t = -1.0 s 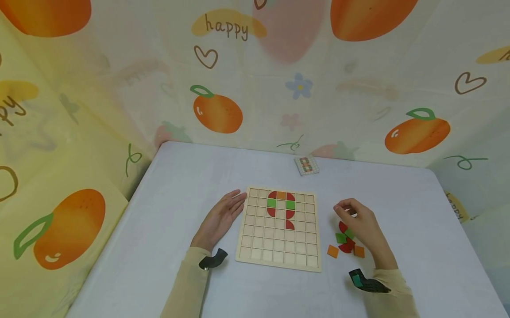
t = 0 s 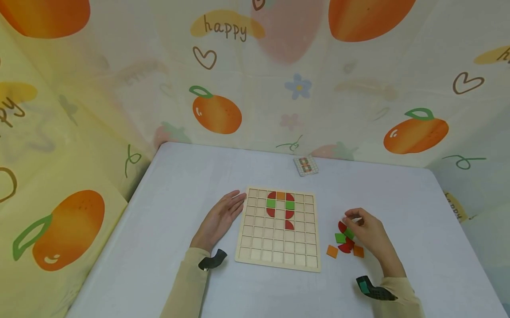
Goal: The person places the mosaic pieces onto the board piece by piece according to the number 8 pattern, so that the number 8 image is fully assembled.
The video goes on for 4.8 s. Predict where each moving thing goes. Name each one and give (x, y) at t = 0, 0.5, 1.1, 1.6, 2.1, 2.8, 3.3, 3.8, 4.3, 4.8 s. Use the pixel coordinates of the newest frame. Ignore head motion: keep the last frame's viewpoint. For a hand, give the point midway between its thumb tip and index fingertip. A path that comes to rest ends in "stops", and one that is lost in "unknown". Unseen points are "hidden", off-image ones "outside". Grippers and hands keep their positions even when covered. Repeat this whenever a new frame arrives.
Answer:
orange square tile: hidden hidden hidden (359, 228) (360, 228) (358, 222) (342, 207) (330, 199) (315, 199) (300, 202)
right hand: (338, 217) (336, 222) (340, 225) (349, 226) (354, 229) (352, 223) (337, 207) (325, 200) (310, 199) (294, 204)

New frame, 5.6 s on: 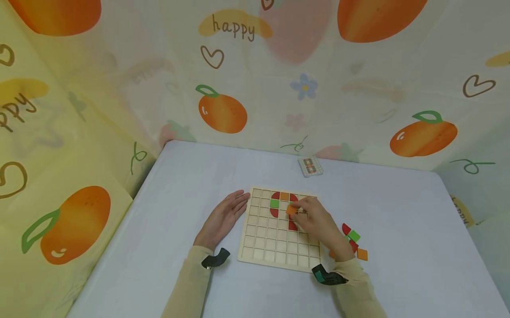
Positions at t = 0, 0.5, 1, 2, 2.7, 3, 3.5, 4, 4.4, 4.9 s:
right hand: (285, 211) (279, 211) (279, 213) (278, 214) (280, 211) (280, 213) (285, 205) (303, 203) (321, 207) (341, 218)

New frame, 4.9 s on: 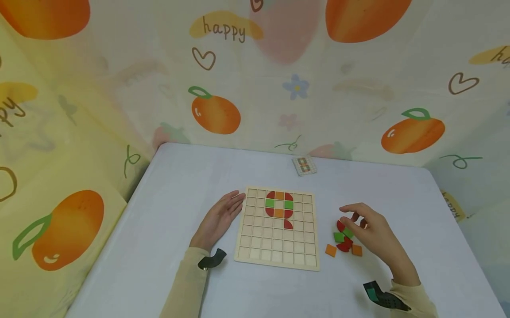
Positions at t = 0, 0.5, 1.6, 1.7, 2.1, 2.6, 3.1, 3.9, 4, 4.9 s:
orange square tile: (357, 250) (357, 250) (357, 250) (357, 250) (357, 250) (356, 250) (356, 242) (337, 214) (333, 211) (296, 200)
right hand: (334, 215) (347, 231) (349, 249) (349, 249) (348, 250) (348, 251) (348, 243) (329, 215) (325, 213) (288, 202)

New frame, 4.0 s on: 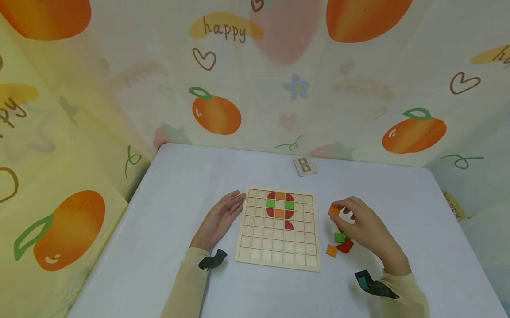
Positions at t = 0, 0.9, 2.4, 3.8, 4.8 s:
orange square tile: (334, 211) (297, 201) (279, 219) stops
right hand: (326, 213) (289, 202) (272, 220) (272, 223) (287, 210)

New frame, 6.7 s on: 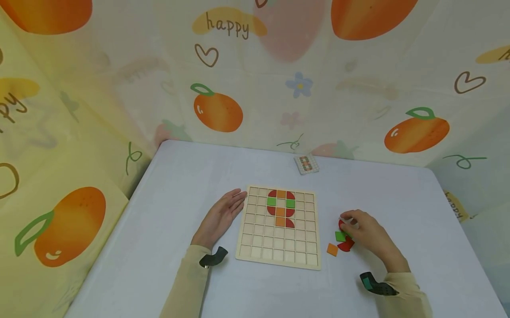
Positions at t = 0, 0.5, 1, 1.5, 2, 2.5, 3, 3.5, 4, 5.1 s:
red quarter-circle tile: (341, 223) (342, 224) (342, 223) (341, 221) (333, 214) (326, 209) (313, 205) (296, 204) (283, 206) (269, 219)
right hand: (334, 222) (332, 226) (331, 225) (331, 223) (324, 215) (320, 211) (307, 205) (292, 201) (281, 205) (265, 215)

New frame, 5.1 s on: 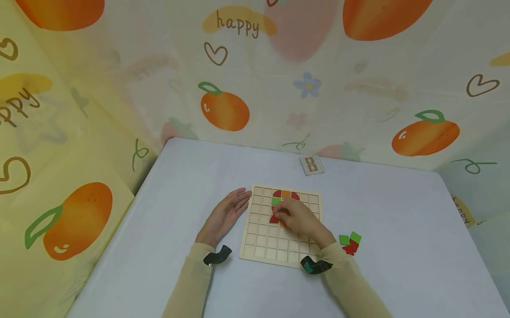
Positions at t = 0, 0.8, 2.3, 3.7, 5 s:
right hand: (270, 214) (270, 218) (308, 202) (353, 213) (351, 230)

